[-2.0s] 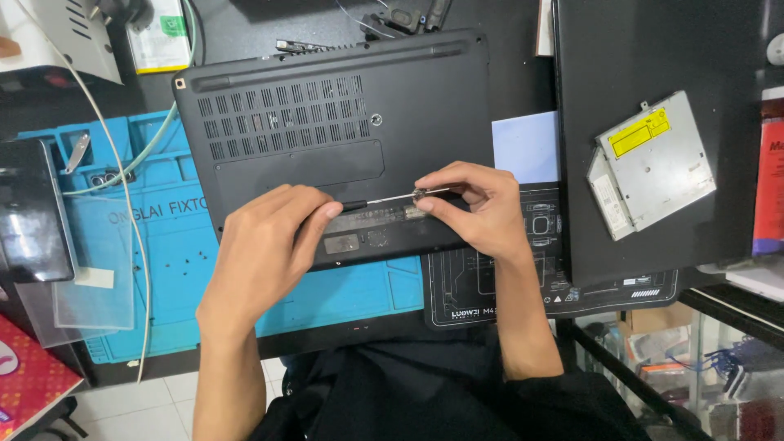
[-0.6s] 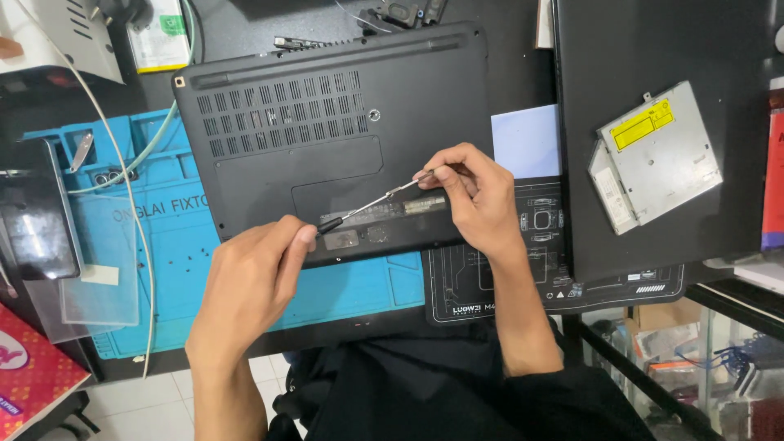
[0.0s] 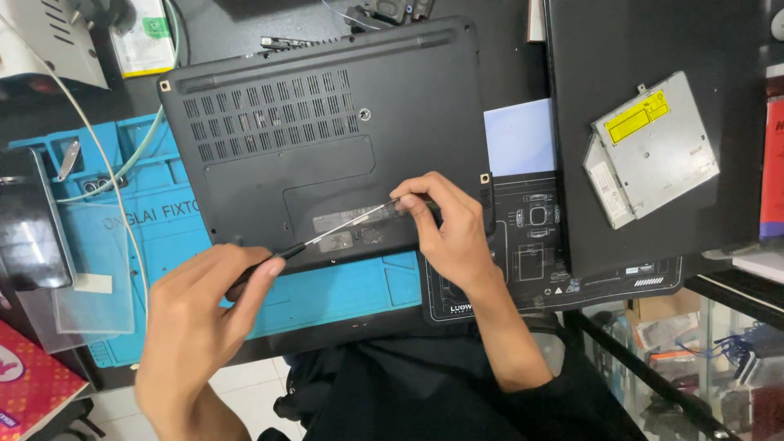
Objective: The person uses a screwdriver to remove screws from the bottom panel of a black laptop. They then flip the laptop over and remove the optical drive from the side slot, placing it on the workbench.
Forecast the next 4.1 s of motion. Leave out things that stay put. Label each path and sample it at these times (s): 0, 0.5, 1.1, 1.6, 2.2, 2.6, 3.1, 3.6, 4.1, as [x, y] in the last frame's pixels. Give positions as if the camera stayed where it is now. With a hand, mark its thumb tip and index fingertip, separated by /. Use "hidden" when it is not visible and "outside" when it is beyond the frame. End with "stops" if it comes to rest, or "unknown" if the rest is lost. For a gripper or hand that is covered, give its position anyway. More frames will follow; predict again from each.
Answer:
black-handled screwdriver: [298, 249] [304, 235] [498, 179] hidden hidden hidden hidden hidden hidden
left hand: [277, 264]/[262, 259] [287, 252]/[268, 242] [443, 215]/[443, 205] [512, 211]/[510, 198] [470, 199]/[489, 173] [480, 202]/[502, 177] [503, 199]/[507, 181] [506, 193]/[522, 164] [510, 201]/[511, 192]
right hand: [406, 193]/[401, 193] [406, 196]/[404, 193] [505, 200]/[508, 141] [493, 180]/[497, 153] [482, 185]/[488, 168] [481, 186]/[490, 168] [486, 180]/[502, 175] [481, 181]/[508, 158] [503, 176]/[507, 160]

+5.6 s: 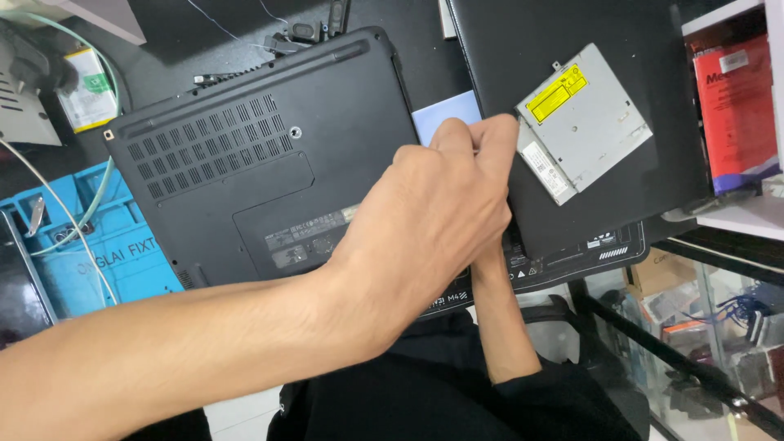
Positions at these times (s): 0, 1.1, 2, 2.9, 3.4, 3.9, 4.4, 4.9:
black-handled screwdriver: hidden hidden [340, 177] [254, 236] [231, 253] [218, 263] [180, 264] [170, 267]
left hand: [409, 195]/[407, 186] [418, 195]/[422, 183] [323, 184]/[308, 174] [231, 252]/[223, 239] [213, 269]/[200, 262] [199, 282]/[189, 276] [155, 274]/[142, 275] [153, 283]/[133, 274]
right hand: [445, 178]/[457, 153] [447, 177]/[467, 151] [396, 203]/[408, 186] [332, 221]/[333, 214] [306, 218]/[313, 217] [312, 218]/[315, 224] [320, 202]/[322, 209] [308, 201]/[315, 210]

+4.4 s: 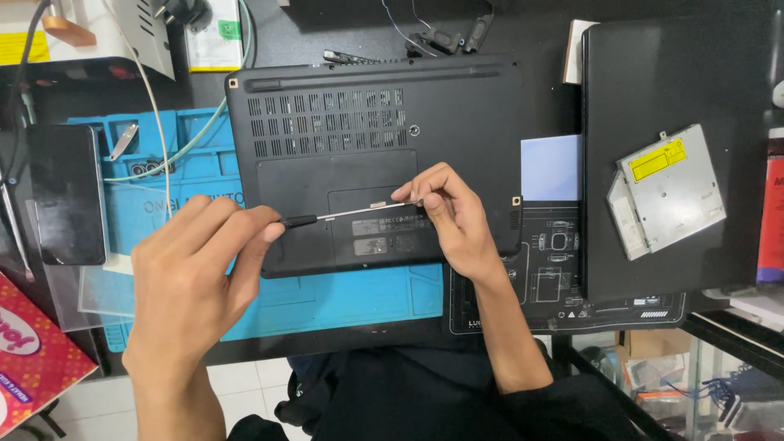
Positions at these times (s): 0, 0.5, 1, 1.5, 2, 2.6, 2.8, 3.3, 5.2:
black-handled screwdriver: [305, 220] [300, 220] [255, 191] [160, 76] [155, 71] [172, 63] [173, 58] [178, 59] hidden
left hand: [279, 224]/[269, 222] [278, 233]/[268, 219] [228, 204]/[212, 187] [101, 101]/[99, 96] [136, 78]/[104, 46] [109, 41]/[120, 16] [106, 35]/[114, 16] [113, 37]/[131, 13] unknown
right hand: [427, 195]/[419, 202] [414, 191]/[412, 201] [379, 168]/[381, 170] [272, 184]/[250, 119] [264, 181]/[242, 120] stops

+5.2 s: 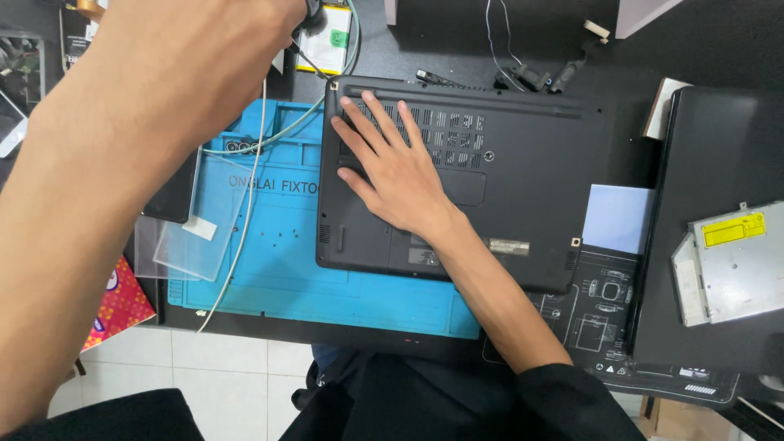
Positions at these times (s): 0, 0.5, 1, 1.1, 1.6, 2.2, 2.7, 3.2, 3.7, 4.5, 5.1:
black-handled screwdriver: hidden [301, 51] [307, 54] [309, 56] [317, 68] [315, 62] [323, 68] [304, 56] [317, 77] [294, 88] [276, 65]
right hand: [343, 175]/[336, 121] [343, 175]/[337, 121] [343, 175]/[337, 121] [342, 175]/[336, 122] [343, 174]/[337, 122] [343, 174]/[337, 121] [343, 174]/[338, 121] [342, 173]/[337, 122] [375, 137]/[379, 106] [407, 122]/[447, 63] [409, 144]/[453, 99]

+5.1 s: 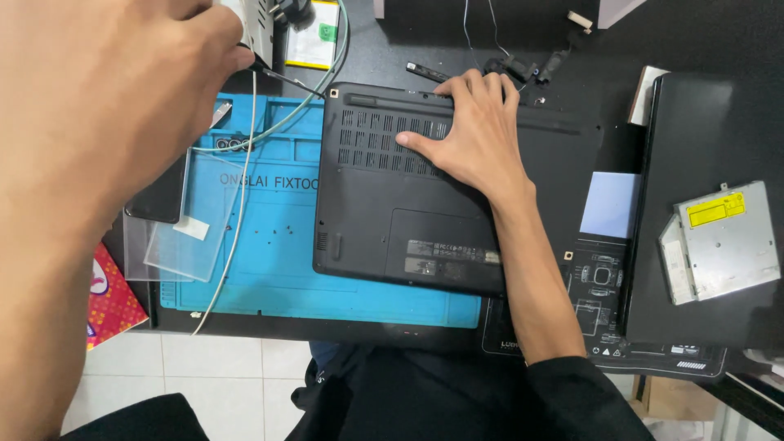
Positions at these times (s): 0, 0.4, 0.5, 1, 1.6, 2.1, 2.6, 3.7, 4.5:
black-handled screwdriver: [265, 70] [239, 82] [246, 90] [234, 90] [211, 101] [236, 110] [251, 105] hidden [398, 73]
left hand: [237, 60]/[195, 63] [214, 91]/[175, 99] [218, 101]/[182, 111] [210, 110]/[179, 117] [191, 121]/[155, 136] [166, 148]/[164, 150] [189, 149]/[185, 152] [208, 144]/[223, 117] [327, 74]/[335, 67]
right hand: [400, 144]/[442, 97] [393, 156]/[434, 99] [392, 156]/[433, 99] [391, 157]/[430, 102] [393, 165]/[432, 104] [391, 165]/[430, 105] [390, 162]/[428, 103] [391, 163]/[429, 107] [405, 165]/[431, 111]

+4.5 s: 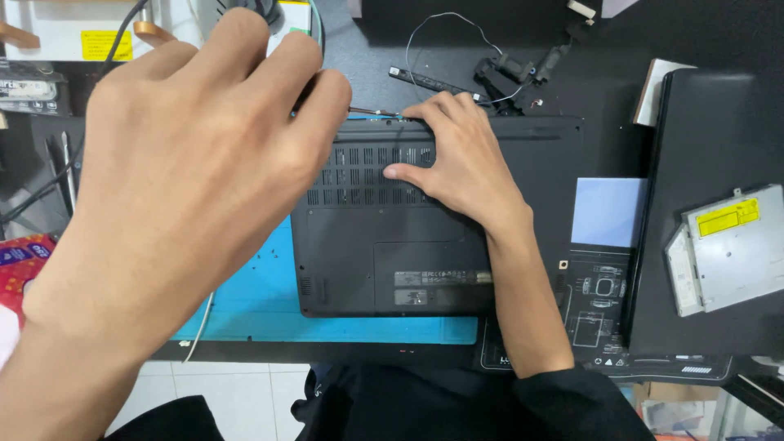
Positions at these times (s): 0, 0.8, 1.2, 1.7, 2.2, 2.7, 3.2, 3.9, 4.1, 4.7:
black-handled screwdriver: [353, 109] [487, 101] [491, 102] hidden hidden hidden hidden hidden hidden hidden
left hand: [269, 117]/[274, 112] [430, 97]/[452, 74] [440, 98]/[464, 72] [445, 99]/[470, 68] [451, 104]/[461, 97] [447, 135]/[466, 102] [466, 137]/[495, 98] [473, 108]/[487, 89] [446, 124]/[459, 103] [476, 89]/[488, 78]
right hand: [387, 180]/[412, 118] [468, 164]/[481, 118] [467, 164]/[481, 116] [467, 163]/[481, 120] [469, 165]/[484, 121] [468, 165]/[484, 118] [467, 162]/[486, 112] [468, 163]/[487, 120] stops

